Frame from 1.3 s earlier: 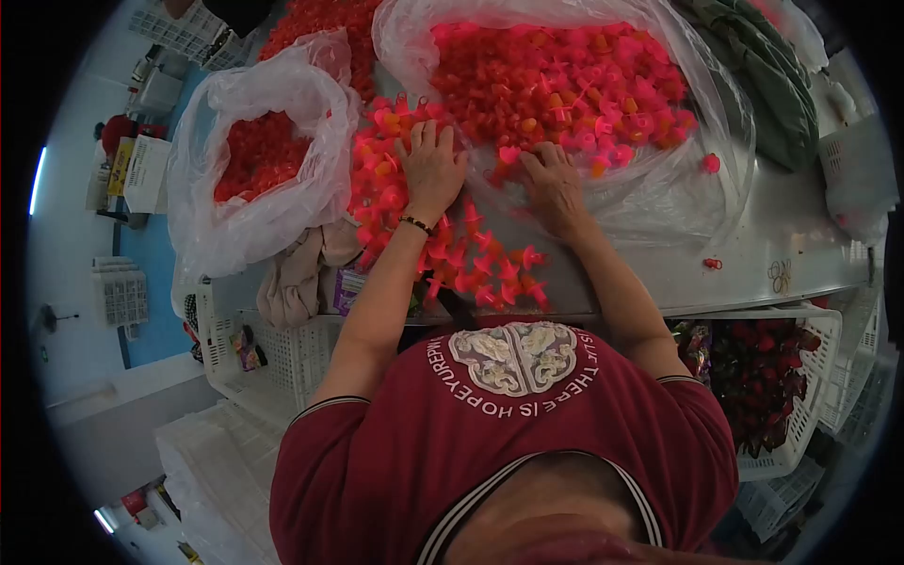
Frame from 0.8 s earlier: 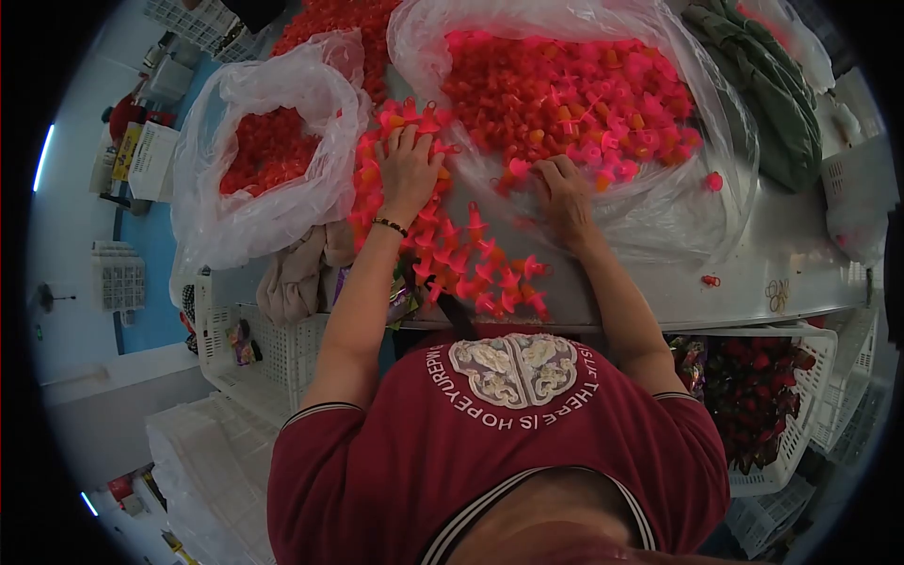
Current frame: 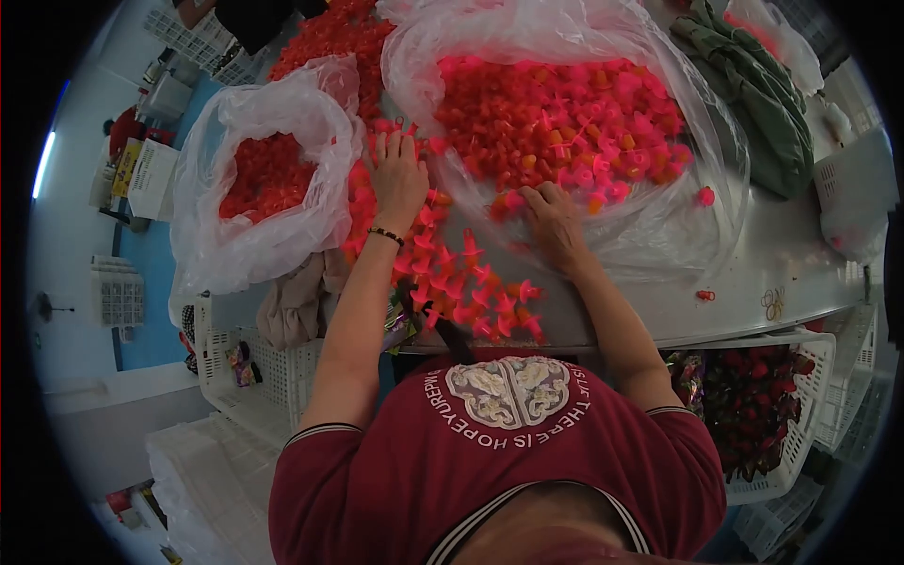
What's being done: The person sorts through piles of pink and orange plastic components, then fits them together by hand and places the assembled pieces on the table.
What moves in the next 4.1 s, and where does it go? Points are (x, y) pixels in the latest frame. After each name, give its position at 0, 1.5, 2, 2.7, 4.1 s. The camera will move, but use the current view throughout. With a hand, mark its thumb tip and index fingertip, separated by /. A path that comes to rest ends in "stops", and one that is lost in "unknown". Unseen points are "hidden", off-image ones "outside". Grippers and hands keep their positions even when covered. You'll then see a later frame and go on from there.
left hand: (419, 158)/(406, 142) outside/(781, 551) outside/(790, 530) outside/(764, 562) outside

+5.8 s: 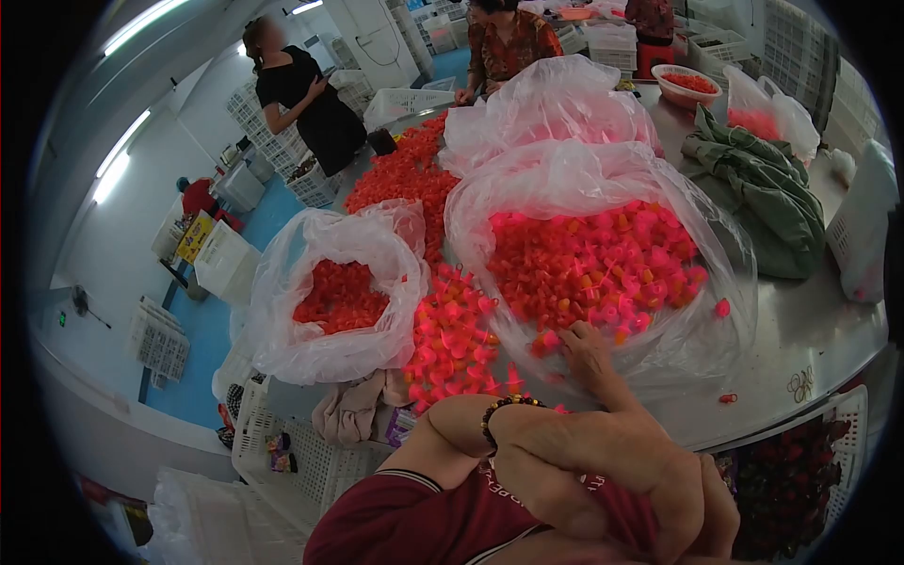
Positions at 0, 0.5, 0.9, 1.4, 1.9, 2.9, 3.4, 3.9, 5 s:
left hand: (539, 560)/outside (557, 541)/(588, 547) (541, 532)/(585, 537) (531, 536)/(578, 544) (523, 540)/(566, 549) (437, 545)/(499, 547) (417, 542)/(550, 537) (448, 539)/(588, 531) (429, 529)/(563, 535)

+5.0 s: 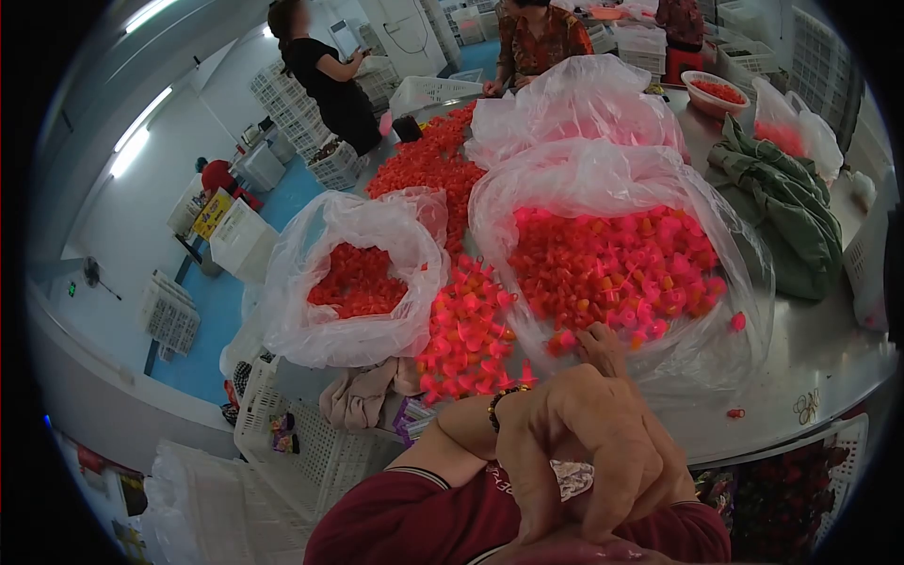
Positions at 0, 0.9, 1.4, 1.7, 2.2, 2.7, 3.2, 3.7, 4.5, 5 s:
left hand: (457, 536)/(589, 543) (503, 538)/(576, 535) (491, 538)/(593, 536) (507, 533)/(590, 532) (539, 541)/(587, 540) (547, 536)/(592, 534) (572, 525)/(609, 522) (519, 523)/(568, 536) (411, 547)/outside (395, 536)/(455, 560)

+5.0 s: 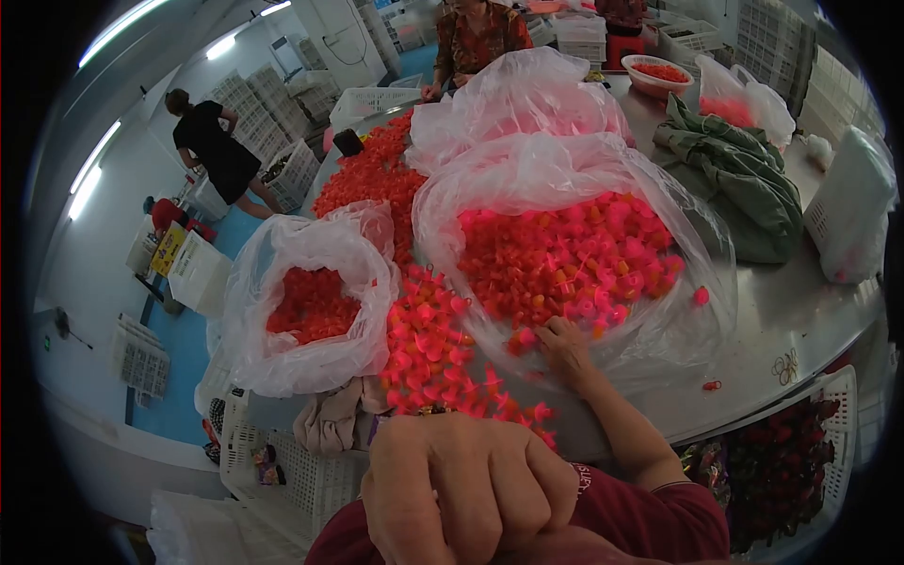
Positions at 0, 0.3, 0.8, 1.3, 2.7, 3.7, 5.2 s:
left hand: outside outside (374, 559)/outside (309, 539)/(372, 562) (360, 563)/(448, 558) (486, 390)/(522, 352) (517, 320)/(525, 307)
right hand: (542, 343)/(536, 329) (543, 343)/(536, 329) (542, 343)/(536, 330) (542, 341)/(536, 331) (542, 344)/(536, 331) (543, 338)/(536, 329) (560, 314)/(547, 305)

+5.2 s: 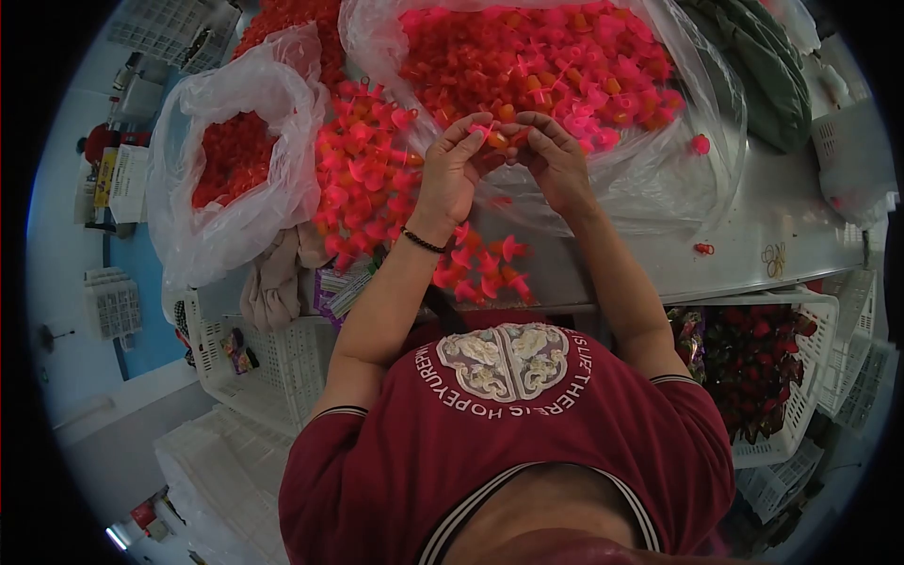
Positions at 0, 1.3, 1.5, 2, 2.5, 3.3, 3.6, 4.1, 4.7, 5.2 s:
pink and orange plastic piece: (490, 137) (472, 154) (474, 170) (489, 169) (479, 175) (480, 179) (403, 119) hidden hidden hidden
left hand: (479, 132)/(489, 116) (488, 151)/(488, 150) (483, 142)/(486, 147) (485, 149)/(506, 150) (476, 149)/(503, 163) (481, 155)/(491, 174) (407, 128)/(400, 139) (475, 188)/(479, 175) (597, 129)/(603, 92) (537, 170)/(543, 152)
right hand: (536, 127)/(519, 115) (496, 168)/(497, 131) (501, 165)/(500, 142) (534, 129)/(516, 134) (519, 140)/(508, 153) (491, 165)/(495, 167) (502, 170)/(503, 166) (516, 180)/(514, 167) (615, 117)/(622, 114) (547, 127)/(547, 112)

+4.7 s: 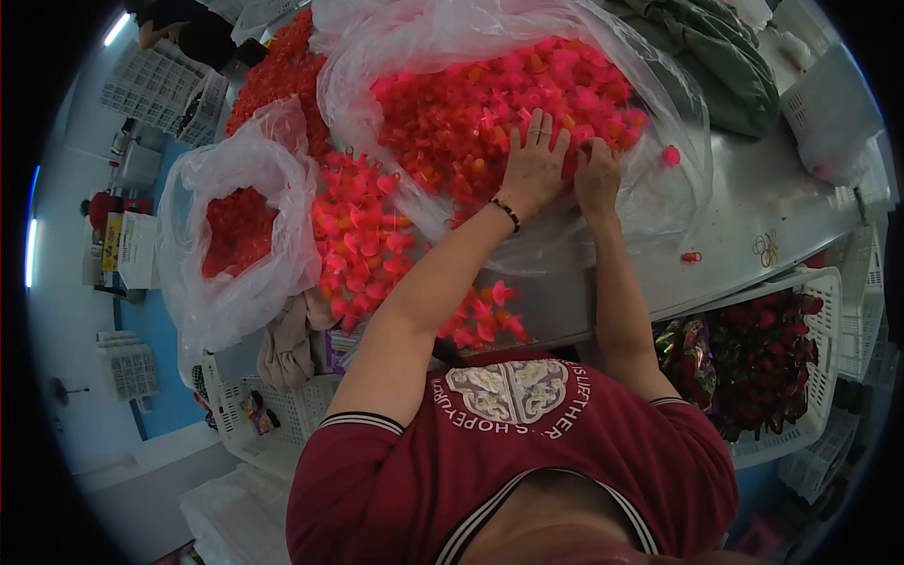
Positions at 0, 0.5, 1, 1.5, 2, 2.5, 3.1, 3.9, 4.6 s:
handful of pink and orange plastic pieces: hidden (504, 187) (472, 206) (469, 210) (463, 212) (461, 212) (465, 220) (459, 226) (413, 220)
left hand: (566, 165)/(565, 128) (515, 216)/(516, 197) (458, 191)/(468, 181) (479, 208)/(471, 184) (448, 193)/(465, 186) (435, 191)/(456, 185) (449, 201)/(466, 200) (455, 212)/(462, 212) (384, 211)/(406, 202)
right hand: (581, 150)/(587, 145) (515, 174)/(513, 160) (497, 191)/(484, 176) (489, 200)/(476, 184) (493, 193)/(481, 183) (493, 195)/(479, 184) (489, 198)/(477, 190) (478, 204)/(485, 224) (482, 210)/(478, 195)

